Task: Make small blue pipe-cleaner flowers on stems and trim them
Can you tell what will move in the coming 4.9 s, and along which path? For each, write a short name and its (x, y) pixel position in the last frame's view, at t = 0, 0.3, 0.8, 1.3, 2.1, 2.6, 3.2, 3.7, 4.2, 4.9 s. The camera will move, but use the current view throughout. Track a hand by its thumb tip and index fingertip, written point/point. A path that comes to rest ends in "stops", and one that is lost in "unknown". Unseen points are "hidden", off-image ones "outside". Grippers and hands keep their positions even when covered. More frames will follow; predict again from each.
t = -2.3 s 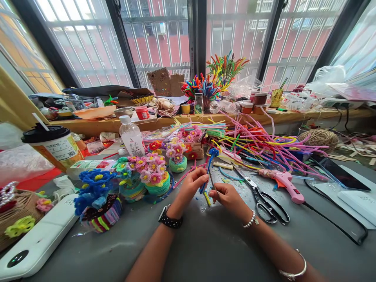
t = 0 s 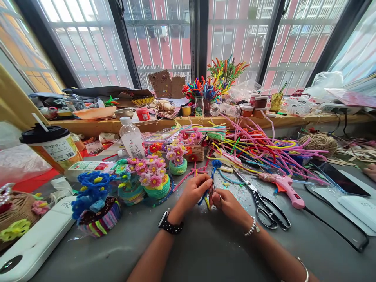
small metal scissors: (213, 190) (212, 189) (213, 189) (214, 188) (214, 188) (214, 189) (214, 188) (214, 188) (214, 186) (232, 177)
right hand: (212, 194)/(212, 207) (209, 194)/(213, 207) (212, 193)/(214, 208) (210, 192)/(217, 206) (208, 193)/(218, 205) (209, 192)/(218, 205) (208, 191)/(217, 204) (207, 191)/(218, 205) (208, 190)/(218, 204) (221, 178)/(218, 177)

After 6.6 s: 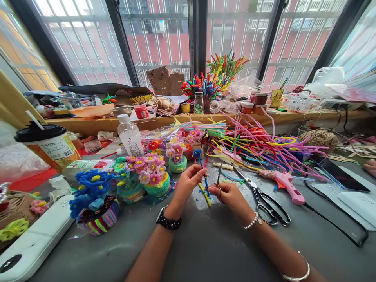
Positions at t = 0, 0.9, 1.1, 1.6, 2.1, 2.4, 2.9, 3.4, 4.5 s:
blue pipe-cleaner flower with stem: (202, 168) (202, 166) (201, 166) (196, 165) (196, 165) (197, 165) (190, 163) (199, 165) (193, 165)
small metal scissors: (219, 179) (218, 179) (218, 179) (224, 176) (208, 199) (207, 204) (208, 197) (207, 201) (209, 197)
left hand: (206, 170)/(205, 172) (209, 174)/(204, 178) (206, 172)/(202, 177) (200, 167)/(200, 171) (199, 167)/(199, 171) (201, 168)/(201, 172) (194, 164)/(193, 165) (202, 169)/(201, 172) (196, 166)/(196, 171)
right hand: (208, 187)/(211, 196) (207, 189)/(209, 196) (208, 189)/(209, 195) (214, 183)/(212, 193) (214, 206)/(208, 223) (210, 215)/(211, 227) (202, 201)/(216, 214) (209, 212)/(210, 222) (213, 204)/(210, 217)

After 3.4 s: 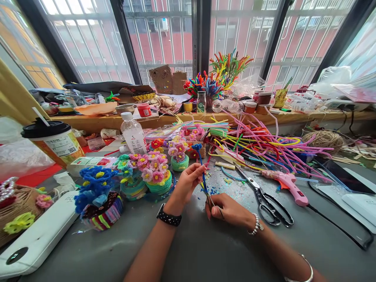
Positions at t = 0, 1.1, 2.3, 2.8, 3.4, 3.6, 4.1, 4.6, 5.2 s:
right hand: (212, 210)/(212, 220) (215, 203)/(213, 216) (206, 203)/(215, 215) (216, 203)/(212, 217) (204, 201)/(217, 213) (211, 203)/(215, 217) (203, 203)/(219, 213) (214, 204)/(210, 218) (206, 203)/(215, 215)

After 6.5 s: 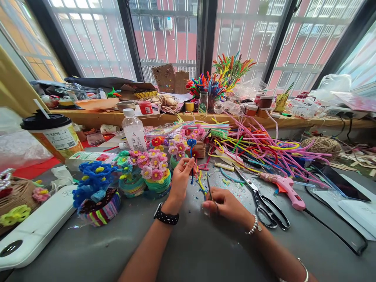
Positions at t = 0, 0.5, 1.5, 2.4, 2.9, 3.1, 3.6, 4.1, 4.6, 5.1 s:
blue pipe-cleaner flower with stem: (192, 158) (190, 159) (201, 167) (217, 192) (211, 184) (212, 185) (212, 189) (211, 187) (212, 190) (212, 191)
small metal scissors: (210, 192) (215, 183) (234, 171) (235, 172) (221, 180) (219, 181) (220, 181) stops
left hand: (196, 161)/(194, 166) (193, 161)/(193, 166) (205, 171)/(210, 167) (223, 191)/(221, 190) (215, 179)/(216, 183) (216, 181)/(215, 186) (219, 186)/(214, 190) (218, 184)/(212, 187) (219, 185)/(213, 189) (220, 187)/(213, 190)
right hand: (203, 203)/(211, 215) (207, 191)/(208, 206) (221, 177)/(219, 180) (224, 176)/(220, 180) (223, 183)/(212, 194) (218, 190)/(212, 199) (217, 188)/(213, 200) (215, 185)/(219, 201) (219, 186)/(215, 198) (217, 185)/(219, 200)

